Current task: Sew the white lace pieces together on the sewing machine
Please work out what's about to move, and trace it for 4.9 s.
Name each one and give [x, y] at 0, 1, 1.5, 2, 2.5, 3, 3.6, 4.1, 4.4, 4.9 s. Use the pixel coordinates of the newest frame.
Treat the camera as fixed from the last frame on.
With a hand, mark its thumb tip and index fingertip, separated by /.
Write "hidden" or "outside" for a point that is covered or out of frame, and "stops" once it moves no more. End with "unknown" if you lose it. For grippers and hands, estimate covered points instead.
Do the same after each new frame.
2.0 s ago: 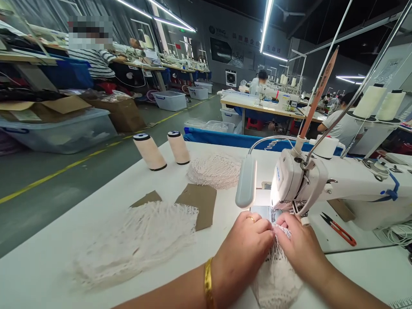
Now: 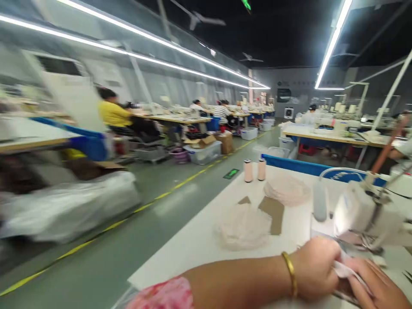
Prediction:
white lace piece: [344, 270] [339, 254] [342, 268] [342, 261] [342, 251] [338, 252] [337, 240] [330, 228] [330, 225] [336, 257]
left hand: [340, 280]/[338, 272] [345, 272]/[336, 267] [330, 276]/[338, 295] [332, 266]/[338, 281] [343, 249]/[324, 256] [334, 271]/[334, 286] [328, 265]/[337, 276] [330, 247]/[331, 259] [330, 244]/[330, 254] [339, 273]/[323, 268]
right hand: [348, 271]/[338, 267] [358, 256]/[353, 267] [368, 298]/[351, 295] [368, 291]/[357, 289] [356, 260]/[343, 255] [358, 286]/[344, 287] [361, 282]/[338, 269] [360, 273]/[337, 256] [357, 269]/[338, 246] [351, 274]/[333, 259]

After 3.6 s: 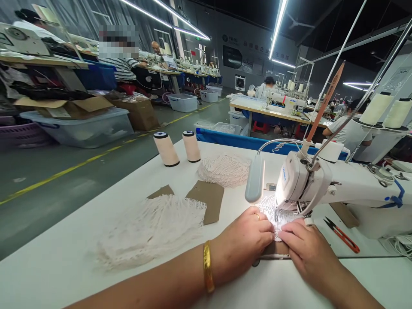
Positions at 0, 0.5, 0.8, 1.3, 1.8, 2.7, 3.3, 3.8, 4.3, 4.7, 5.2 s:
white lace piece: [277, 215] [272, 205] [272, 202] [274, 231] [278, 251] [278, 228] [275, 218] [271, 205] [270, 200] [261, 242] [255, 262]
left hand: [267, 240]/[275, 247] [270, 223]/[271, 233] [270, 220]/[271, 229] [276, 245]/[261, 247] [270, 243]/[268, 251] [274, 251]/[271, 264] [268, 242]/[270, 253] [271, 223]/[270, 232] [266, 228]/[268, 213] [251, 231]/[244, 239] [251, 222]/[249, 230]
right hand: [294, 243]/[276, 240] [293, 235]/[277, 228] [292, 232]/[278, 219] [285, 242]/[271, 235] [295, 242]/[283, 248] [294, 246]/[277, 245] [293, 243]/[279, 245] [296, 236]/[278, 223] [295, 235]/[277, 226] [276, 256]/[258, 242] [261, 303]/[255, 296]

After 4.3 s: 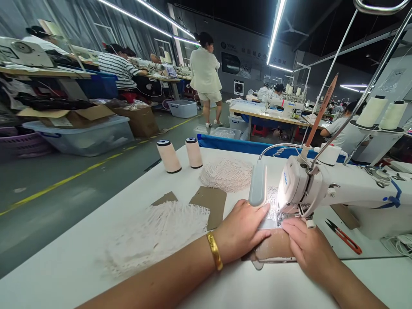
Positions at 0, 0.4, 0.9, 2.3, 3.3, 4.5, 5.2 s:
white lace piece: [272, 203] [264, 245] [259, 264] [280, 281] [281, 271] [284, 248] [282, 221]
left hand: [269, 231]/[270, 216] [255, 234]/[248, 242] [254, 225]/[252, 233] [277, 237]/[282, 245] [275, 241]/[270, 255] [277, 237]/[277, 241] [273, 235]/[282, 238]
right hand: [298, 237]/[279, 229] [280, 258]/[261, 245] [267, 305]/[260, 299] [291, 245]/[284, 244] [288, 234]/[288, 238] [297, 235]/[280, 228] [296, 243]/[289, 239]

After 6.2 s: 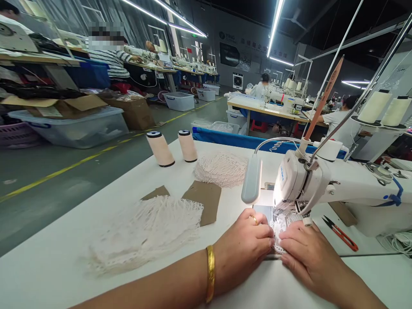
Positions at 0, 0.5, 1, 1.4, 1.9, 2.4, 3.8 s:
white lace piece: [280, 232] [280, 227] [279, 224] [279, 221] [279, 220] [274, 228] [269, 213]
left hand: [271, 242]/[275, 252] [271, 234]/[276, 240] [269, 234]/[275, 240] [269, 224]/[271, 232] [266, 215]/[272, 209] [267, 237]/[268, 243] [268, 234]/[272, 239]
right hand: [284, 254]/[281, 254] [286, 242]/[276, 241] [286, 238]/[275, 234] [286, 231]/[276, 220] [288, 233]/[278, 220] [288, 238]/[279, 244] [288, 234]/[275, 229]

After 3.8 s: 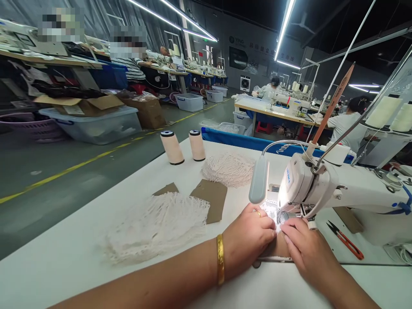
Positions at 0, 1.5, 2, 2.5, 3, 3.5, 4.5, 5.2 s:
white lace piece: [273, 215] [237, 168] [233, 169] [229, 170] [229, 170] hidden hidden hidden
white lace piece: hidden hidden hidden [167, 238] [181, 230] [274, 296] [271, 283] [272, 278]
left hand: [272, 235]/[276, 241] [226, 138]/[226, 141] unknown
right hand: [292, 236]/[279, 231] [289, 236]/[279, 227] [289, 236]/[280, 228] [289, 241]/[281, 232] [290, 242]/[282, 233] [282, 291]/[273, 284] [283, 251]/[279, 243] [286, 244]/[287, 253]

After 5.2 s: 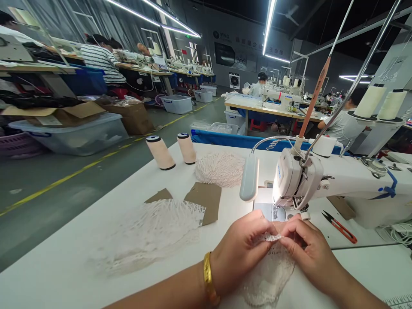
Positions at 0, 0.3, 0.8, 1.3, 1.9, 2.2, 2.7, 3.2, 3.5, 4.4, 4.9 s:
white lace piece: [270, 270] [276, 284] [275, 272] [274, 269] [277, 255] [279, 253] [277, 239] [277, 219] [278, 218] [277, 225] [277, 219]
left hand: [274, 237]/[280, 244] [276, 268]/[277, 278] [265, 234]/[268, 239] [273, 235]/[273, 241] [271, 231]/[275, 236] [272, 230]/[276, 233] [262, 260]/[262, 260] [267, 228]/[273, 231] [267, 225]/[267, 236] [265, 240]/[275, 251] [269, 231]/[271, 240]
right hand: [282, 237]/[283, 245] [289, 270]/[289, 279] [280, 227]/[280, 233] [283, 234]/[274, 235] [287, 226]/[278, 226] [288, 225]/[279, 225] [279, 267]/[280, 256] [290, 219]/[284, 220] [290, 218]/[283, 220] [284, 238]/[289, 251] [273, 254]/[275, 232]

